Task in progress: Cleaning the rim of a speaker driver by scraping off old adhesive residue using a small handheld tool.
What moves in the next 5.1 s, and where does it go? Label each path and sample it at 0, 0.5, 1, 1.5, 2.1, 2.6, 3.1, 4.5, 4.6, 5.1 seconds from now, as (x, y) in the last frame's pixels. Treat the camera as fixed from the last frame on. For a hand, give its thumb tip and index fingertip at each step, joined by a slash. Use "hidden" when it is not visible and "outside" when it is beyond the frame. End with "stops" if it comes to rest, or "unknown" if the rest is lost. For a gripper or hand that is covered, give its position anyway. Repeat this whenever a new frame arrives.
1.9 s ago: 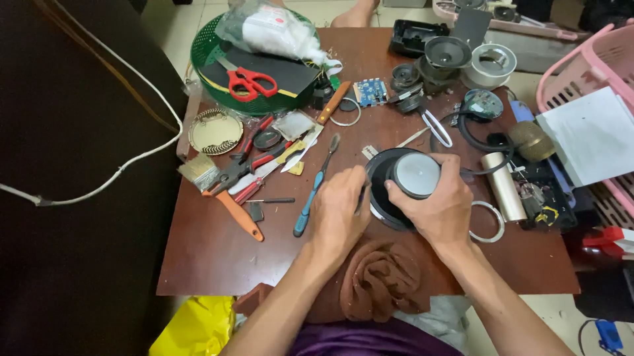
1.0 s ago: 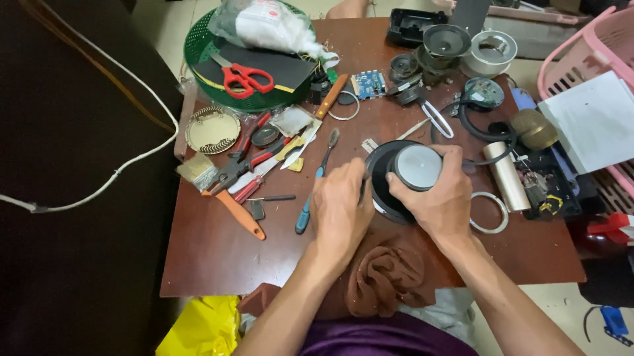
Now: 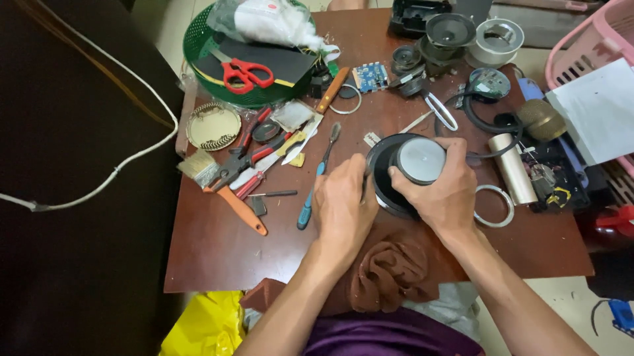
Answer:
left hand: (368, 176)/(361, 186) (367, 175)/(362, 182) (366, 177)/(361, 182) (367, 176)/(361, 180) (366, 170)/(362, 177) (368, 166)/(363, 171) (365, 167)/(361, 171) (363, 175)/(359, 178) (364, 168)/(361, 173) (367, 168)/(362, 173)

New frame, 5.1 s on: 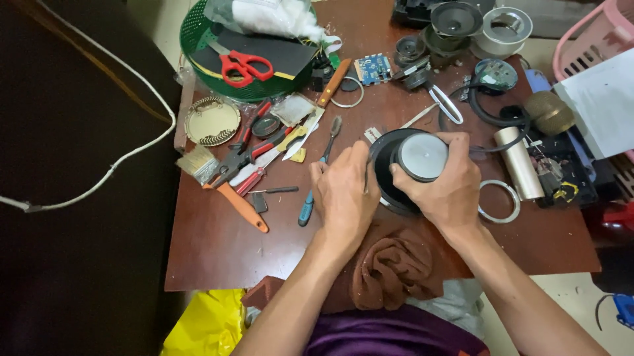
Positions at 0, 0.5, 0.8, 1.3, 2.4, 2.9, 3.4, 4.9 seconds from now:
flat silver tweezers: (367, 176) (364, 177) (361, 173) (359, 174) (365, 169) (369, 169) (365, 186) (366, 198)
left hand: (369, 164)/(364, 169) (367, 166)/(364, 171) (365, 167)/(361, 170) (363, 169)/(359, 173) (367, 161)/(363, 165) (372, 160)/(367, 163) (368, 175)/(364, 179) (358, 186)/(361, 190)

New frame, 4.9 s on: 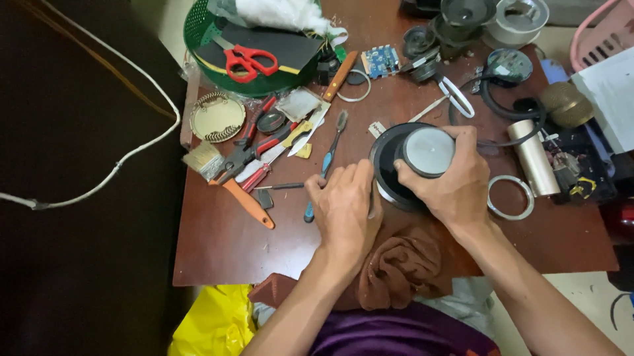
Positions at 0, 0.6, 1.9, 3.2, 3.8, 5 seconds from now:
black speaker driver with silver magnet: (415, 163) (414, 164) (413, 167) (417, 173) (429, 169) (416, 176)
flat silver tweezers: (372, 196) (364, 186) (363, 182) (318, 144) (325, 159) (325, 159)
double-edge razor blade: (377, 130) (377, 130) (377, 130) (377, 130) (383, 136) (356, 115)
left hand: (364, 184)/(367, 188) (367, 175)/(364, 178) (368, 176)/(363, 178) (339, 145)/(328, 140) (354, 160)/(378, 135) (286, 180)/(294, 171)
right hand: (397, 164)/(445, 130) (398, 166)/(444, 132) (396, 167)/(442, 134) (403, 167)/(449, 135) (427, 162)/(461, 139) (404, 172)/(441, 142)

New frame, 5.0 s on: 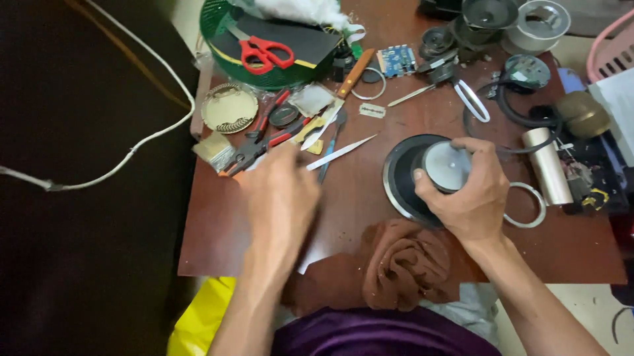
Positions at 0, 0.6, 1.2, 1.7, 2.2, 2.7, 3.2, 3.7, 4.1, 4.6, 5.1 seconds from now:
thin black-handled screwdriver: hidden (323, 163) (378, 170) hidden hidden hidden hidden hidden hidden hidden hidden
left hand: (297, 173)/(306, 164) (323, 172)/(330, 167) (387, 174)/(386, 172) (384, 173)/(380, 172) (389, 177)/(382, 179) (387, 170)/(373, 172) (386, 167)/(375, 163) (386, 172)/(382, 168) (391, 172)/(384, 167) (385, 169)/(377, 163) (394, 176)/(387, 170)
right hand: (418, 171)/(458, 143) (414, 165)/(458, 140) (419, 159)/(463, 133) stops

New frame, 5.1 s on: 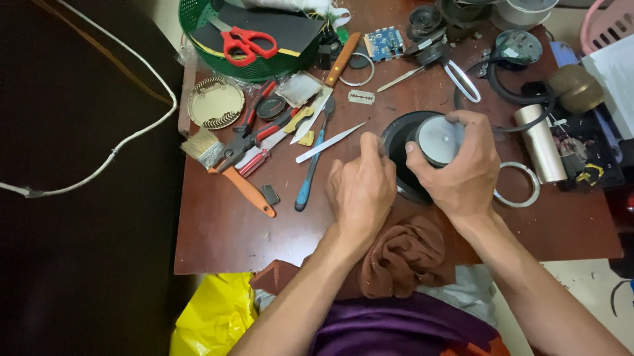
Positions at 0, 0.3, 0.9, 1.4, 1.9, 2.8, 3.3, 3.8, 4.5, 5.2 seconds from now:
left hand: (386, 162)/(379, 156) (386, 161)/(377, 156) (381, 158)/(372, 151) (390, 162)/(391, 155) (376, 152)/(378, 153) (376, 152)/(380, 155) (384, 158)/(381, 155) stops
right hand: (410, 141)/(452, 115) (411, 141)/(454, 115) (412, 141)/(453, 114) (405, 152)/(404, 140) (416, 141)/(418, 134) (402, 148)/(398, 142) (405, 151)/(403, 136) (418, 140)/(447, 103) (417, 138)/(447, 106) (416, 139)/(445, 110)

